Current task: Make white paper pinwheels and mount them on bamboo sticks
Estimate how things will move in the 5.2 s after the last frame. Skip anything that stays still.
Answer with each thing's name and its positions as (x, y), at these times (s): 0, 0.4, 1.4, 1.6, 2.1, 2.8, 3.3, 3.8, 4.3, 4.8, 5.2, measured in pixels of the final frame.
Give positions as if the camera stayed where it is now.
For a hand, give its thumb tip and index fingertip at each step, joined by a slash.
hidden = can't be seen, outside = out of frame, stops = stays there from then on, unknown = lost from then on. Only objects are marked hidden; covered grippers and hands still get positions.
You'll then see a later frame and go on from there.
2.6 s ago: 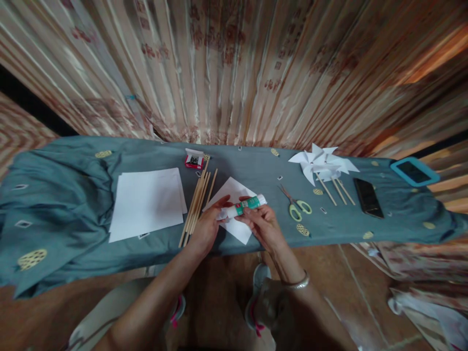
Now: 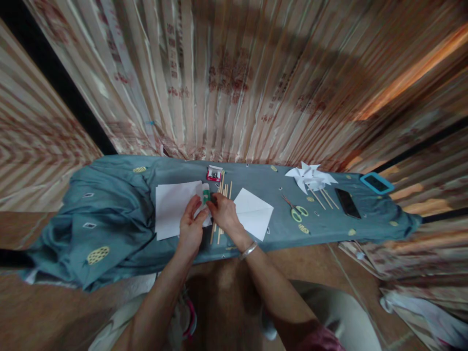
left hand: (208, 207)/(200, 196) (242, 231)/(248, 228) (252, 226)/(252, 225) (249, 223)/(251, 223) (248, 220)/(249, 223) stops
right hand: (209, 202)/(210, 199) (260, 223)/(253, 220) (265, 230)/(259, 221) (261, 222)/(260, 221) (257, 228)/(254, 214) (257, 230)/(252, 214) (257, 229)/(252, 214) (256, 227)/(251, 215) (257, 223)/(250, 213) (256, 220)/(250, 210) (261, 213)/(252, 209)

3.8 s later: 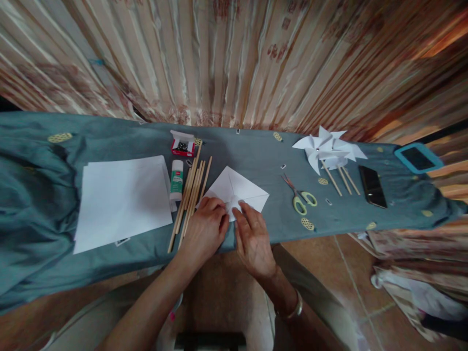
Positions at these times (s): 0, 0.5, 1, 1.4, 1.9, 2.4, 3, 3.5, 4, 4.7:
white slit paper square for a pinwheel: (234, 198) (234, 198) (233, 198) (234, 199) (237, 201) (238, 208) (248, 223) (244, 218) (242, 217) (242, 215)
left hand: (227, 214)/(229, 220) (226, 214)/(228, 219) (226, 215)/(228, 219) (226, 215)/(227, 218) (231, 219)/(226, 218) (223, 220)/(230, 207) (239, 243)/(247, 231) (240, 248)/(242, 250) (236, 244)/(239, 240) (235, 245)/(245, 234)
right hand: (238, 226)/(232, 209) (239, 221)/(231, 205) (239, 216)/(232, 201) (247, 207)/(235, 199) (262, 197)/(258, 186) (266, 207)/(264, 199) (284, 225)/(275, 218) (270, 233)/(255, 227) (254, 231)/(251, 230) (251, 229)/(247, 225)

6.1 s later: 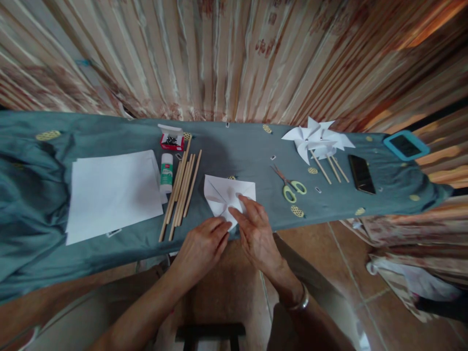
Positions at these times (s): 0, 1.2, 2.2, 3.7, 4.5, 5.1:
white slit paper square for a pinwheel: (229, 204) (232, 204) (236, 208) (234, 199) (232, 194) (232, 193)
left hand: (226, 233)/(232, 226) (224, 232)/(232, 226) (209, 201)/(221, 193) (227, 215)/(231, 214) (225, 208)/(228, 203) (226, 211)/(231, 209)
right hand: (242, 222)/(229, 209) (252, 200)/(237, 189) (260, 212)/(259, 204) (256, 219)/(243, 207) (242, 217)/(230, 203) (243, 219)/(233, 202)

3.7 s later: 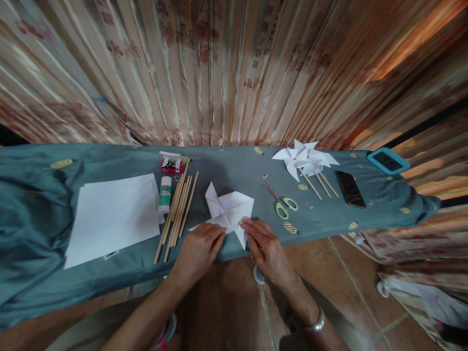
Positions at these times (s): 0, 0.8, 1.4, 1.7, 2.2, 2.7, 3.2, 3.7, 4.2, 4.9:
white slit paper square for a pinwheel: (229, 217) (227, 213) (227, 212) (227, 212) (227, 211) (227, 211) (226, 211) (225, 212) (227, 215) (234, 227)
left hand: (222, 234)/(226, 233) (220, 227)/(223, 221) (221, 230)/(226, 228) (221, 229)/(227, 226) (221, 228)/(227, 226) (221, 227)/(226, 226) (221, 227)/(226, 225) (220, 233)/(224, 227) (218, 232)/(224, 225) (209, 247)/(225, 240)
right hand: (250, 237)/(237, 225) (236, 235)/(225, 222) (238, 237)/(228, 220) (237, 235)/(227, 219) (235, 232)/(224, 214) (233, 230)/(224, 213) (232, 225)/(223, 213) (236, 222)/(224, 213) (247, 204)/(243, 191) (267, 230)/(259, 219)

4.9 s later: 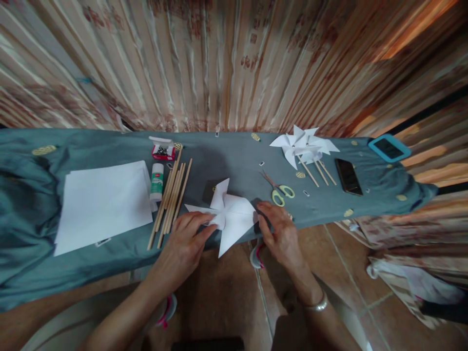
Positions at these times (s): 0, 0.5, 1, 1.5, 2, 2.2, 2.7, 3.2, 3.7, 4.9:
white slit paper square for a pinwheel: (227, 214) (227, 212) (230, 207) (231, 207) (232, 205) (232, 205) stops
left hand: (201, 234)/(218, 227) (226, 249)/(235, 240) (207, 221)/(214, 216) (228, 234)/(233, 225) (229, 228)/(232, 226) (229, 223)/(231, 221) (227, 216)/(228, 212) (228, 215)/(230, 216) stops
right hand: (260, 216)/(253, 206) (248, 210)/(249, 194) (254, 219)/(259, 205) (254, 229)/(240, 219) (256, 228)/(243, 216) (251, 229)/(241, 214) (240, 229)/(233, 215) (241, 226)/(234, 213) (242, 220)/(234, 204) (237, 218)/(230, 204)

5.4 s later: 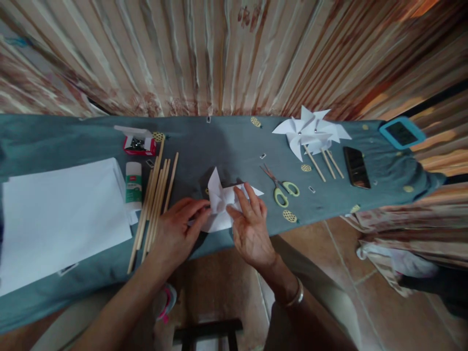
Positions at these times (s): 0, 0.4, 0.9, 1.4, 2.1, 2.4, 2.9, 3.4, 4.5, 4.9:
white slit paper square for a pinwheel: (226, 208) (225, 205) (223, 206) (224, 206) (216, 226) (213, 241) (212, 249) (204, 247) (211, 247) (212, 250)
left hand: (209, 211)/(211, 206) (212, 206)/(205, 182) (202, 199)/(200, 182) (198, 198)/(196, 183) (195, 221)/(209, 218) (203, 252)/(214, 232) (220, 259)/(215, 236) (210, 253)/(203, 237) (211, 253)/(206, 231) (212, 254)/(206, 234)
right hand: (235, 216)/(226, 210) (235, 217)/(225, 210) (228, 231)/(223, 211) (234, 219)/(225, 210) (231, 246)/(221, 229) (225, 272)/(216, 244) (226, 279)/(213, 252) (215, 271)/(200, 249) (211, 258)/(223, 217) (212, 262)/(224, 219)

